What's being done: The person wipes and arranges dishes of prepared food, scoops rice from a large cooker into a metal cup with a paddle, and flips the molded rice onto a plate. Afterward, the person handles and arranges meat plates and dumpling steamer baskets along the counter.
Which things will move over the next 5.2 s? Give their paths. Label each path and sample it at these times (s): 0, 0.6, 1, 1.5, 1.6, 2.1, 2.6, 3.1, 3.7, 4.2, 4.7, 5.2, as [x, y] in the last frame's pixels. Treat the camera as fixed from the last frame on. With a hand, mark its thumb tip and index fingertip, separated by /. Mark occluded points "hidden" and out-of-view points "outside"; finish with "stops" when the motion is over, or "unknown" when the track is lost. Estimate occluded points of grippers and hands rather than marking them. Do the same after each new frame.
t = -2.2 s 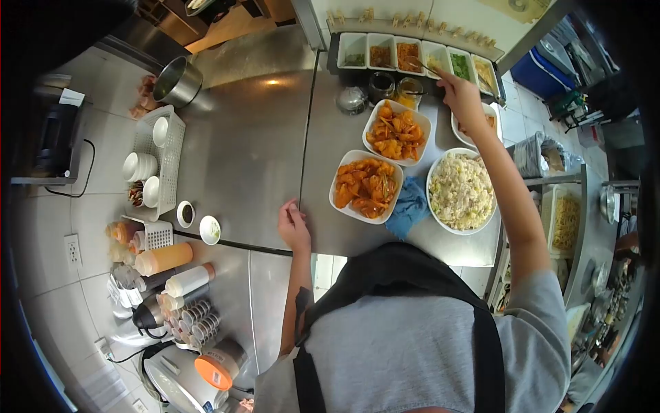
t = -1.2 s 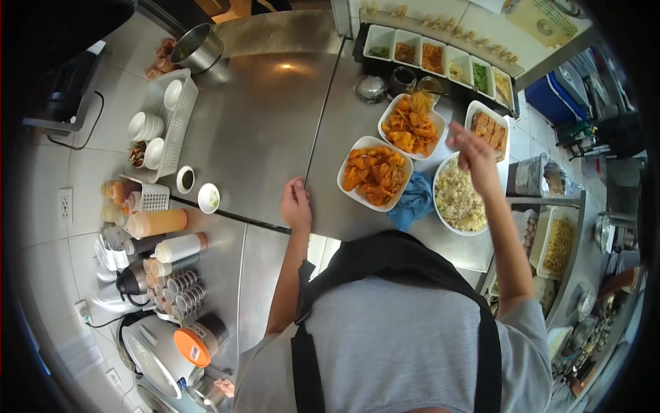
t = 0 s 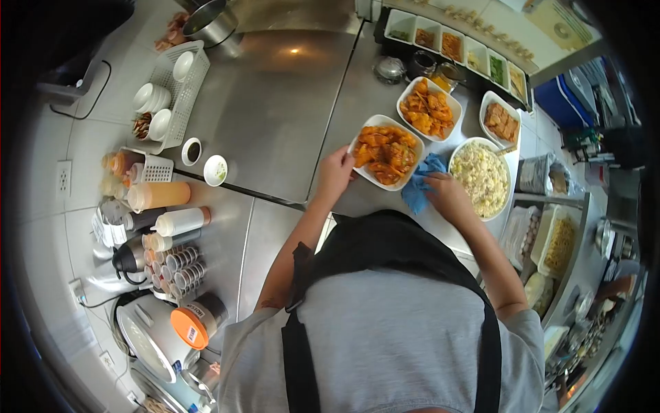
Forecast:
white square bowl of orange glazed meat: [387, 153] [330, 152] [335, 154] [330, 157] [331, 157] [336, 160] [334, 159] [333, 159] [330, 161] [331, 162] [360, 166] [331, 150]
blue cleaning cloth: [422, 183] [412, 204] [407, 180] [388, 164] [389, 164] [391, 164] [394, 160] [391, 165] [389, 164] [383, 187] [386, 195] [388, 204]
left hand: [351, 157]/[353, 147] [406, 201]/[413, 190] [346, 116]/[344, 114] [322, 123]/[327, 119] [321, 123]/[325, 119] [311, 134]/[315, 128] [300, 148]/[302, 144] [299, 150]/[299, 147] [321, 129]/[316, 129] [300, 164]/[300, 154] [325, 179]/[327, 169] [309, 169]/[305, 159]
right hand: [428, 189]/[425, 184] [417, 195]/[421, 196] [387, 142]/[397, 143] [345, 128]/[351, 122] [346, 130]/[351, 123] [367, 143]/[376, 140] [389, 147]/[390, 139] [376, 148]/[378, 142] [390, 136]/[394, 140] [378, 193]/[382, 182] [396, 141]/[382, 128] [398, 193]/[377, 184]

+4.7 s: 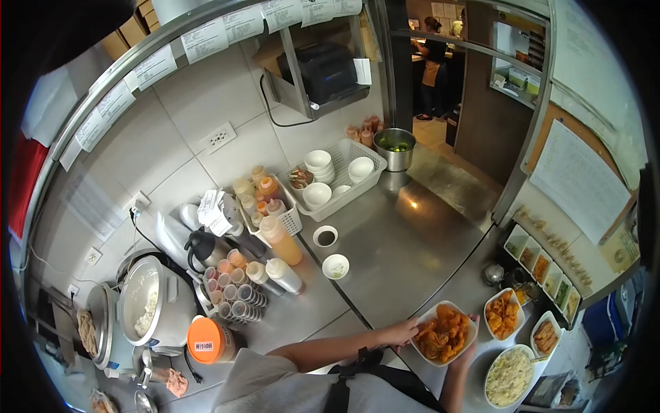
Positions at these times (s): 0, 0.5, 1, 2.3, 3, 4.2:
white square bowl of orange glazed meat: [444, 333] [428, 312] [426, 309] [426, 309] [426, 309] [408, 230]
blue cleaning cloth: [442, 362] [441, 368] [465, 360] outside [458, 370] [455, 368]
large round bowl of fried rice: [509, 376] [509, 376] [509, 376] [509, 376] [509, 376] [467, 303]
left hand: [417, 329]/[420, 323] [405, 316]/[404, 307] [467, 364]/[486, 340] [485, 359]/[490, 350] [466, 336]/[465, 332] [385, 230]/[384, 225]
right hand: [477, 327]/[472, 314] [456, 363]/[444, 351] [470, 364]/[476, 346] outside [478, 374]/[484, 365] [489, 324]/[489, 312]

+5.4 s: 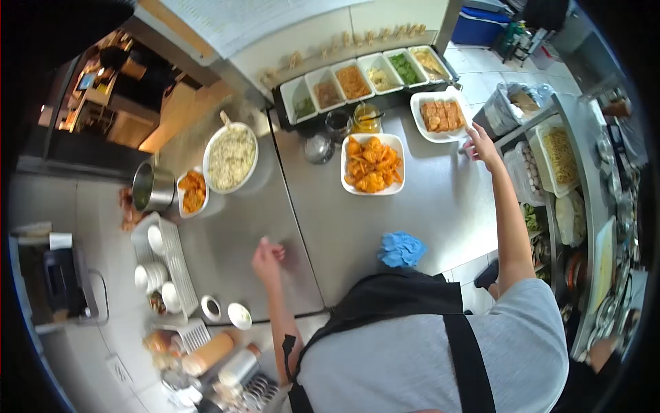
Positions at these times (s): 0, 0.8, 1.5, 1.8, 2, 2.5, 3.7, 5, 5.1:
white dish of sliced browned squares: [440, 115] [357, 196] [240, 232] [234, 245] stops
squeeze bottle of brown sauce: hidden hidden [150, 349] [150, 349] [150, 349] [140, 355] [177, 244] [141, 348] [129, 377]
small white sauce dish: hidden hidden hidden outside outside outside [200, 274] stops
left hand: [263, 239]/[275, 244] [319, 314]/[314, 309] outside outside outside outside [230, 316]/[225, 318] [276, 374]/[269, 377] [269, 376]/[262, 378]
right hand: [467, 129]/[474, 124] [397, 185]/[385, 183] [261, 235]/[265, 222] [168, 341]/[161, 335] [152, 347]/[137, 332] [144, 354]/[129, 345] [190, 263]/[188, 262] [146, 342]/[121, 319] [133, 364]/[106, 344]

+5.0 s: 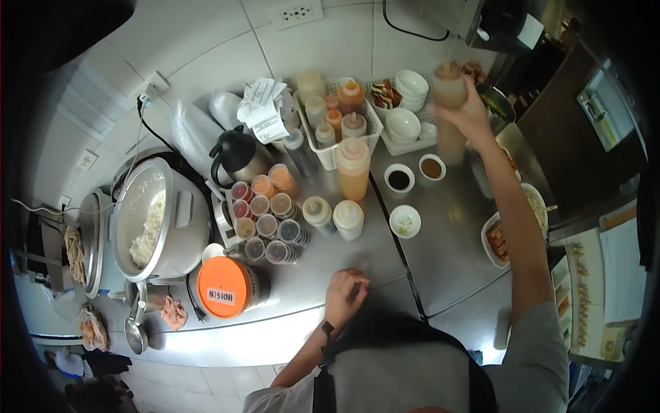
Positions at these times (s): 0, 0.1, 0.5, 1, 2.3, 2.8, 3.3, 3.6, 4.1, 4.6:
squeeze bottle of brown sauce: [450, 112] [409, 60] [336, 77] [346, 73] stops
left hand: [363, 286]/[364, 280] [364, 279]/[365, 273] [347, 278]/[349, 271] [386, 284]/[387, 277] [433, 293]/[446, 276] stops
right hand: [431, 110]/[451, 75] [392, 66]/[418, 29] [327, 81]/[336, 56] unknown

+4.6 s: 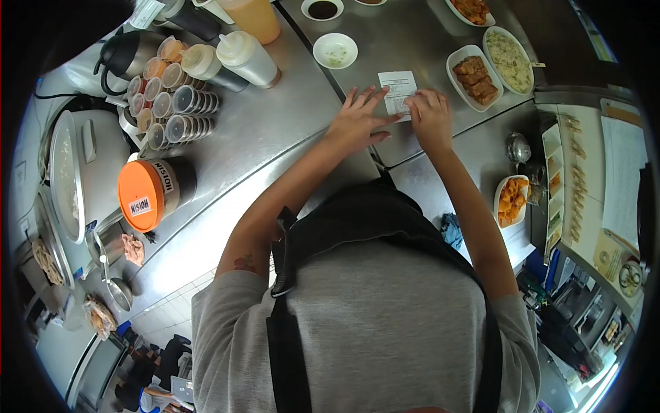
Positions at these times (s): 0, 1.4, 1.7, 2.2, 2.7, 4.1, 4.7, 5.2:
white square bowl of orange fried pieces: [511, 201] [511, 201] [511, 201] [511, 201] [511, 201] [511, 201] [492, 225] [491, 232]
blue cleaning cloth: [451, 230] [451, 230] [451, 230] [451, 230] [466, 240] [519, 287] [513, 245] [513, 252]
left hand: [387, 135]/[401, 119] [386, 154]/[398, 126] [383, 153]/[395, 125] [379, 149]/[385, 122] [457, 191]/[457, 183] [503, 191]/[502, 179] [498, 200]/[500, 197] [496, 207]/[498, 204]

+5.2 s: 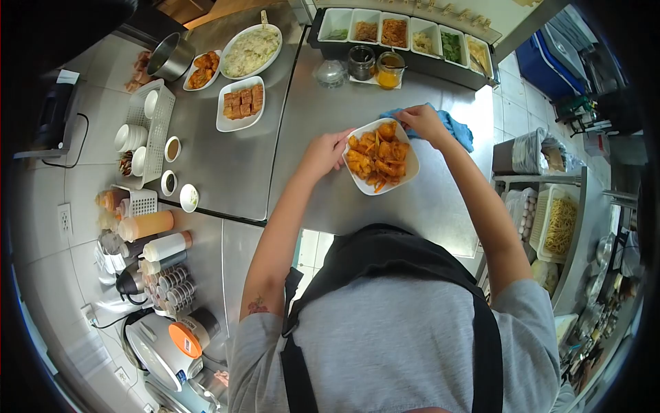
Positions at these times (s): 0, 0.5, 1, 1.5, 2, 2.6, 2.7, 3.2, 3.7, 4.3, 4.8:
blue cleaning cloth: [450, 128] [450, 129] [424, 129] [448, 138] [421, 137] [437, 131] [429, 137] [439, 154] [385, 115] [388, 131] [405, 132]
left hand: [345, 140]/[354, 132] [346, 146]/[353, 136] [344, 151]/[349, 140] [344, 152]/[349, 139] [342, 153]/[347, 139] [343, 158]/[341, 149] [344, 165]/[343, 157] [329, 141]/[329, 133] [352, 130]/[350, 125] [353, 133]/[351, 127] [355, 130]/[356, 123]
right hand: [397, 115]/[399, 121] [406, 128]/[409, 126] [422, 118]/[422, 118] [395, 124]/[396, 118] [409, 125]/[407, 117] [409, 133]/[415, 133] [426, 148]/[435, 152] [436, 136]/[444, 132] [371, 121]/[372, 116] [371, 126]/[370, 113] [398, 129]/[400, 121]

